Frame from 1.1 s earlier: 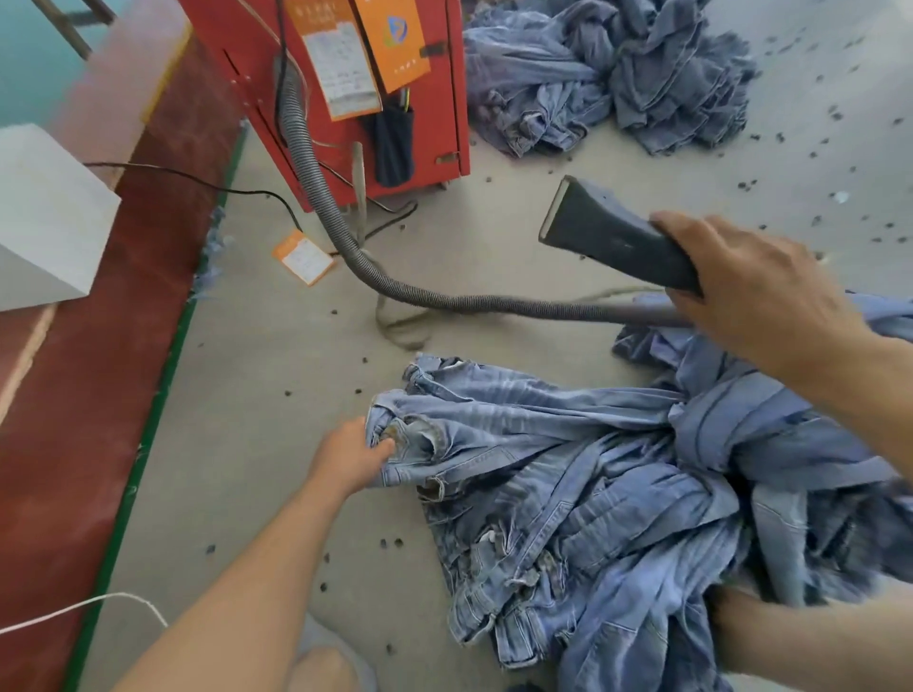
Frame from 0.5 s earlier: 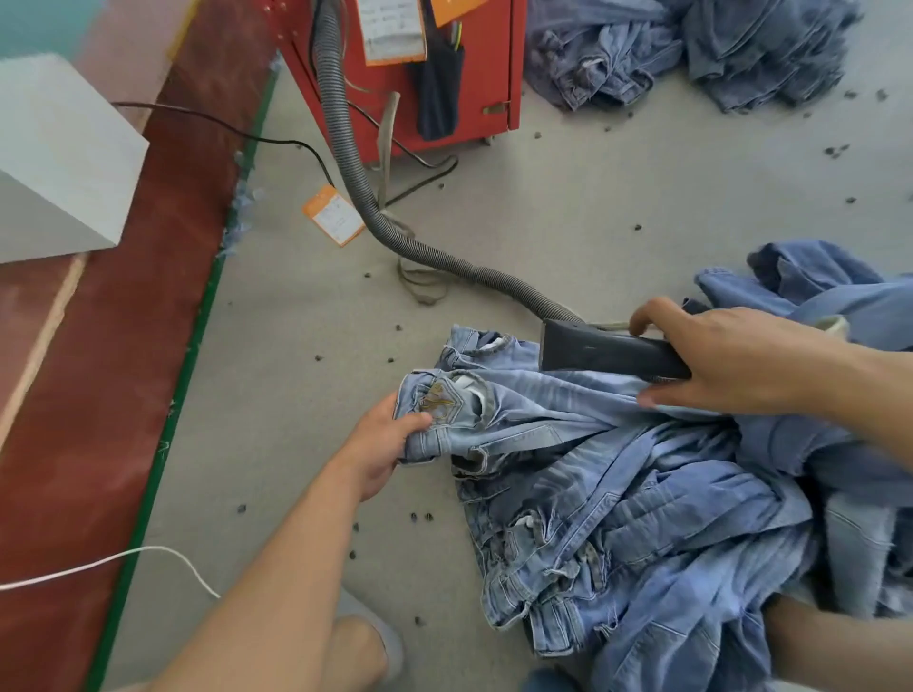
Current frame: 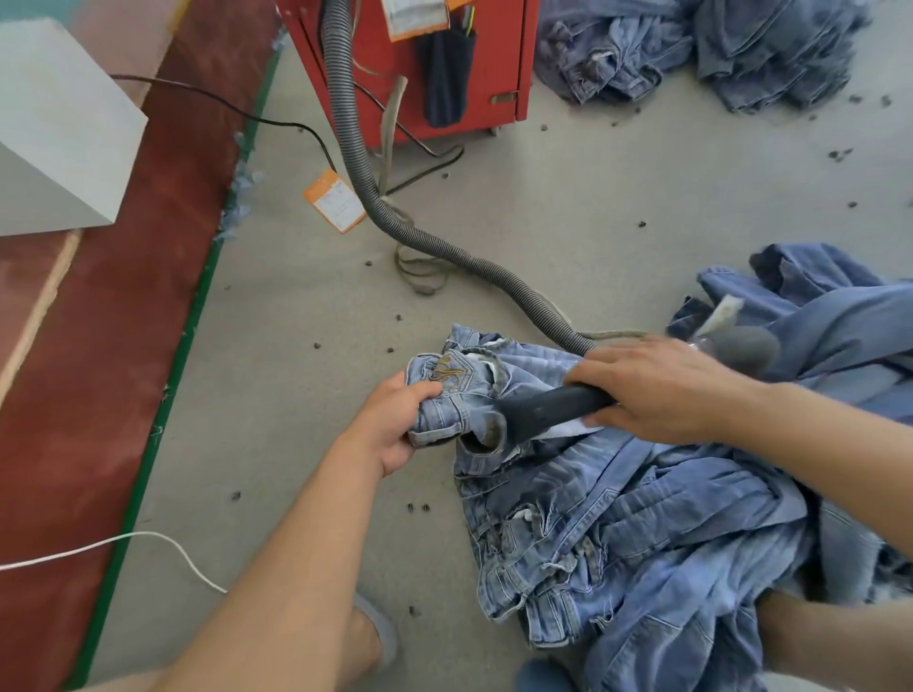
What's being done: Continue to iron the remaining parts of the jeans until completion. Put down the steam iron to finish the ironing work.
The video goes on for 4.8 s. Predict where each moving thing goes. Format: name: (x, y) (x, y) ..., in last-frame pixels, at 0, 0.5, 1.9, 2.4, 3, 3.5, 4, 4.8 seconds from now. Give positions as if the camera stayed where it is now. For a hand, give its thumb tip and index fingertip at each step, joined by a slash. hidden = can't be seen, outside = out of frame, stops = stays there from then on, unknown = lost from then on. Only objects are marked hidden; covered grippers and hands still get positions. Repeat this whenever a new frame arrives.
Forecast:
black handheld iron head with grey hose: (549, 408) (568, 394) (533, 385) (544, 384) (550, 379) (528, 358) (560, 316) (622, 332)
light blue jeans: (478, 399) (486, 406) (507, 429) (513, 459) (529, 456) (537, 454) (530, 443) (544, 437)
left hand: (441, 391)/(448, 378) (435, 388)/(446, 381) (422, 365)/(466, 368) (396, 365)/(487, 382) (418, 356)/(501, 369) (433, 363)/(518, 378) (465, 372)/(513, 382) (473, 427)/(459, 429)
right hand: (576, 418)/(560, 388) (594, 391)/(580, 369) (561, 391)/(544, 352) (565, 401)/(564, 364) (568, 391)/(596, 378) (541, 370)/(570, 361) (564, 331)/(598, 323) (650, 357)/(654, 322)

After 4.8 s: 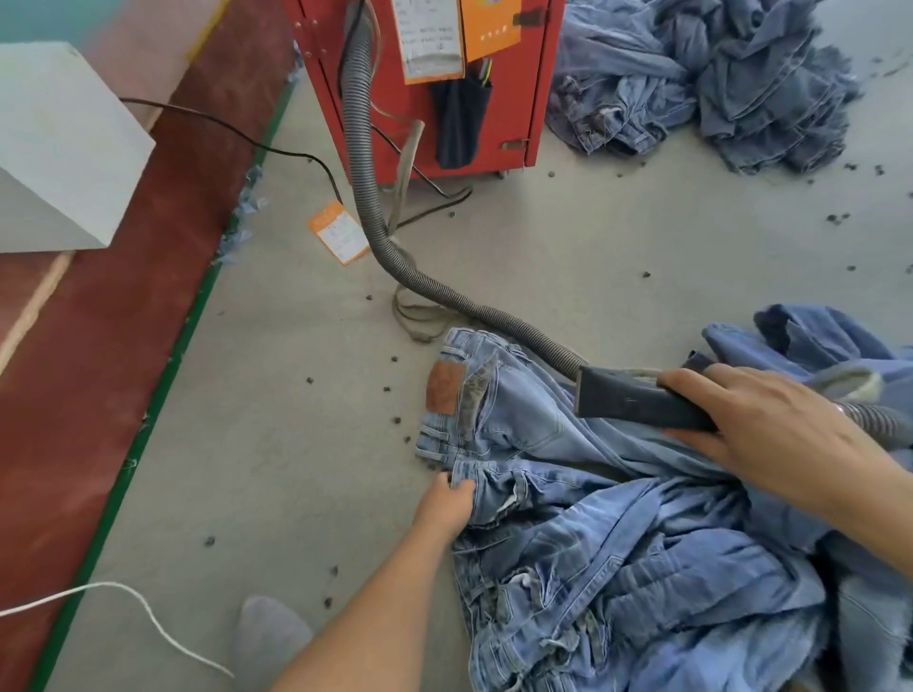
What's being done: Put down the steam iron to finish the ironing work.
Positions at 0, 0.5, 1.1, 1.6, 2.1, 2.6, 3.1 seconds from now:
black handheld iron head with grey hose: (638, 399) (616, 383) (664, 336) (757, 245) (664, 382) (675, 366) (678, 365)
light blue jeans: (549, 502) (548, 501) (579, 500) (579, 500) hidden hidden hidden
light blue jeans with brown leather patch: (514, 407) (514, 407) (535, 401) (582, 403) (588, 539) (574, 537) (560, 501)
left hand: (470, 480)/(455, 479) (472, 508)/(481, 497) (512, 428)/(435, 368) (528, 471)/(540, 453) (514, 566)/(528, 567) (472, 502)/(496, 514) (415, 458)/(423, 472)
right hand: (669, 431)/(670, 390) (634, 410)/(636, 377) (675, 367)/(690, 335) (760, 281)/(797, 256) (678, 412)/(735, 405) (690, 397)/(743, 387) (707, 399)/(735, 378)

